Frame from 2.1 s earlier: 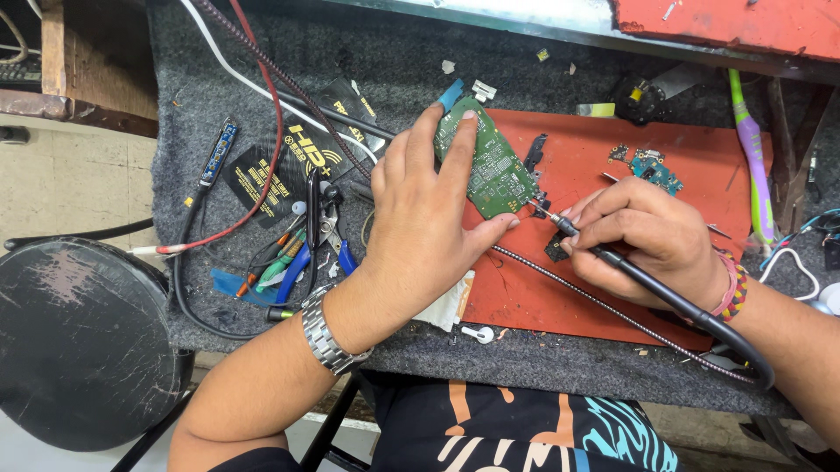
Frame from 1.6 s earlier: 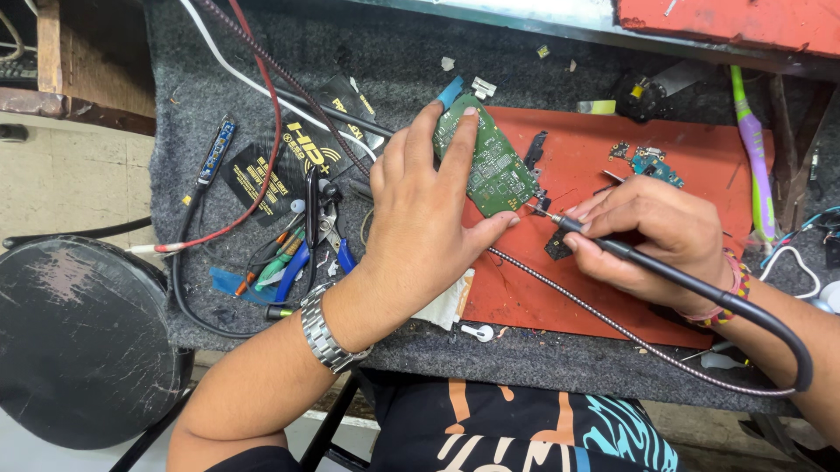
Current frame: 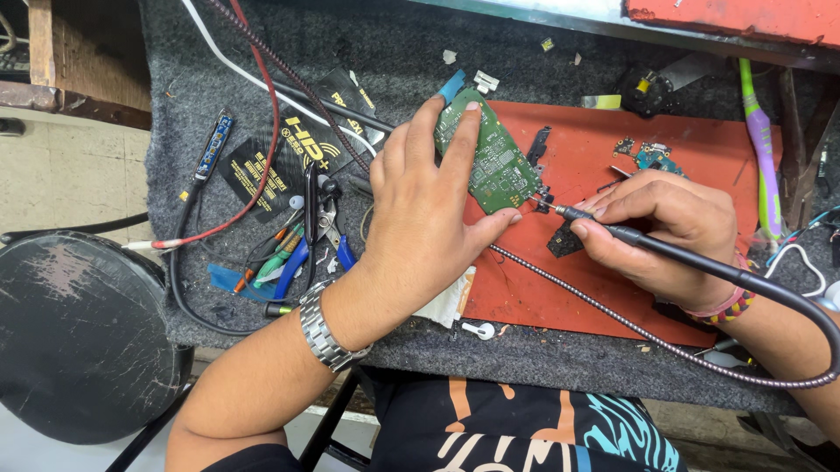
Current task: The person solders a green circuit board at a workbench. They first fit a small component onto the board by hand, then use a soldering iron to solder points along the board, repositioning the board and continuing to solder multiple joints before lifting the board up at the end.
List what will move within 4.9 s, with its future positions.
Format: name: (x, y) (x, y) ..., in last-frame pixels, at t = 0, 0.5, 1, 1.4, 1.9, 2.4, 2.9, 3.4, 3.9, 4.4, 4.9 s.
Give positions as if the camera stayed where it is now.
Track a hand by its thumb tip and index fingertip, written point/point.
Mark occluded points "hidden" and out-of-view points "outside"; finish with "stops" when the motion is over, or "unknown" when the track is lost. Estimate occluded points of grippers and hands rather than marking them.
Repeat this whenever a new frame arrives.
black soldering iron: (646, 241) (643, 241) (643, 244) (643, 244) (644, 243) (644, 243) (643, 243) (642, 243) (641, 244) (645, 248) (640, 257)

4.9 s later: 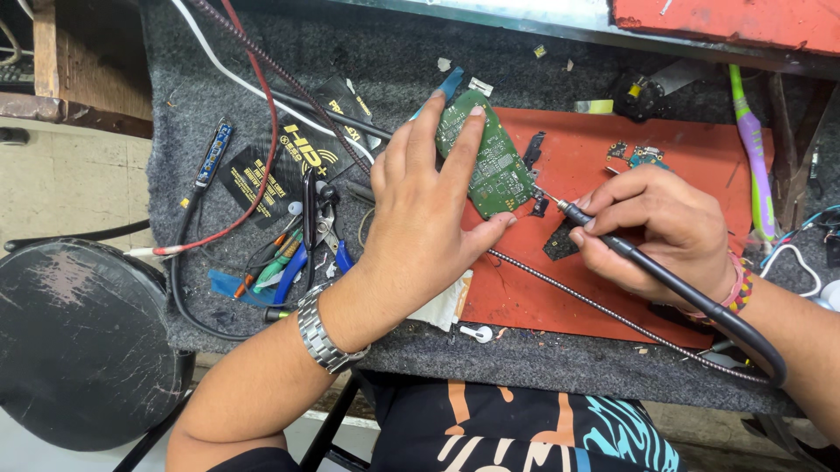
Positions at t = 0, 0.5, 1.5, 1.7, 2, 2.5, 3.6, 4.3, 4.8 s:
right hand: (578, 236)/(596, 227) (579, 238)/(594, 232) (573, 244)/(579, 237) stops

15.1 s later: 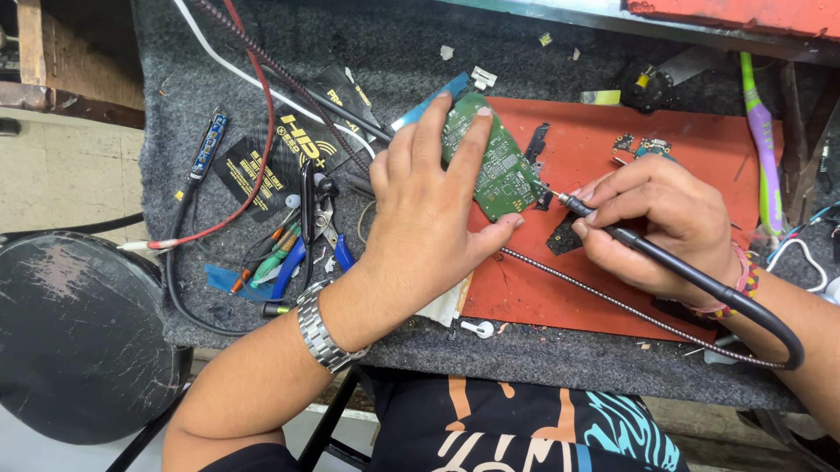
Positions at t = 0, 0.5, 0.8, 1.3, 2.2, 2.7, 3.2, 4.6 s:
black soldering iron: (646, 248) (643, 249) (645, 248) (644, 247) (644, 247) (648, 249) (650, 251) (657, 221)
left hand: (511, 225)/(485, 116) (505, 230)/(496, 126) stops
right hand: (582, 229)/(597, 222) (579, 231)/(596, 225) (581, 230)/(595, 223) (581, 230)/(594, 221) (583, 229)/(599, 222) (584, 232)/(603, 225) (583, 232)/(602, 228) (596, 206)/(622, 201)

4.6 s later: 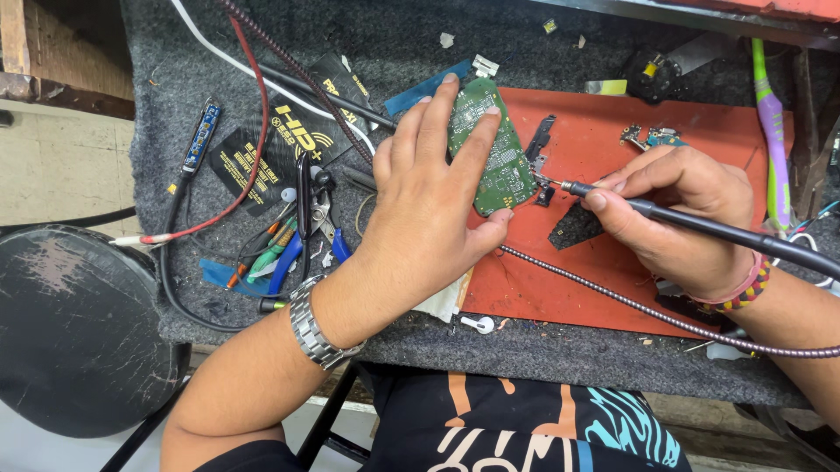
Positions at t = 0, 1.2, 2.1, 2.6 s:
black soldering iron: (660, 215) (658, 219) (658, 220) (691, 212)
right hand: (598, 200)/(625, 195) (591, 202)/(622, 201) (592, 201)/(622, 200) (654, 188)/(690, 190)

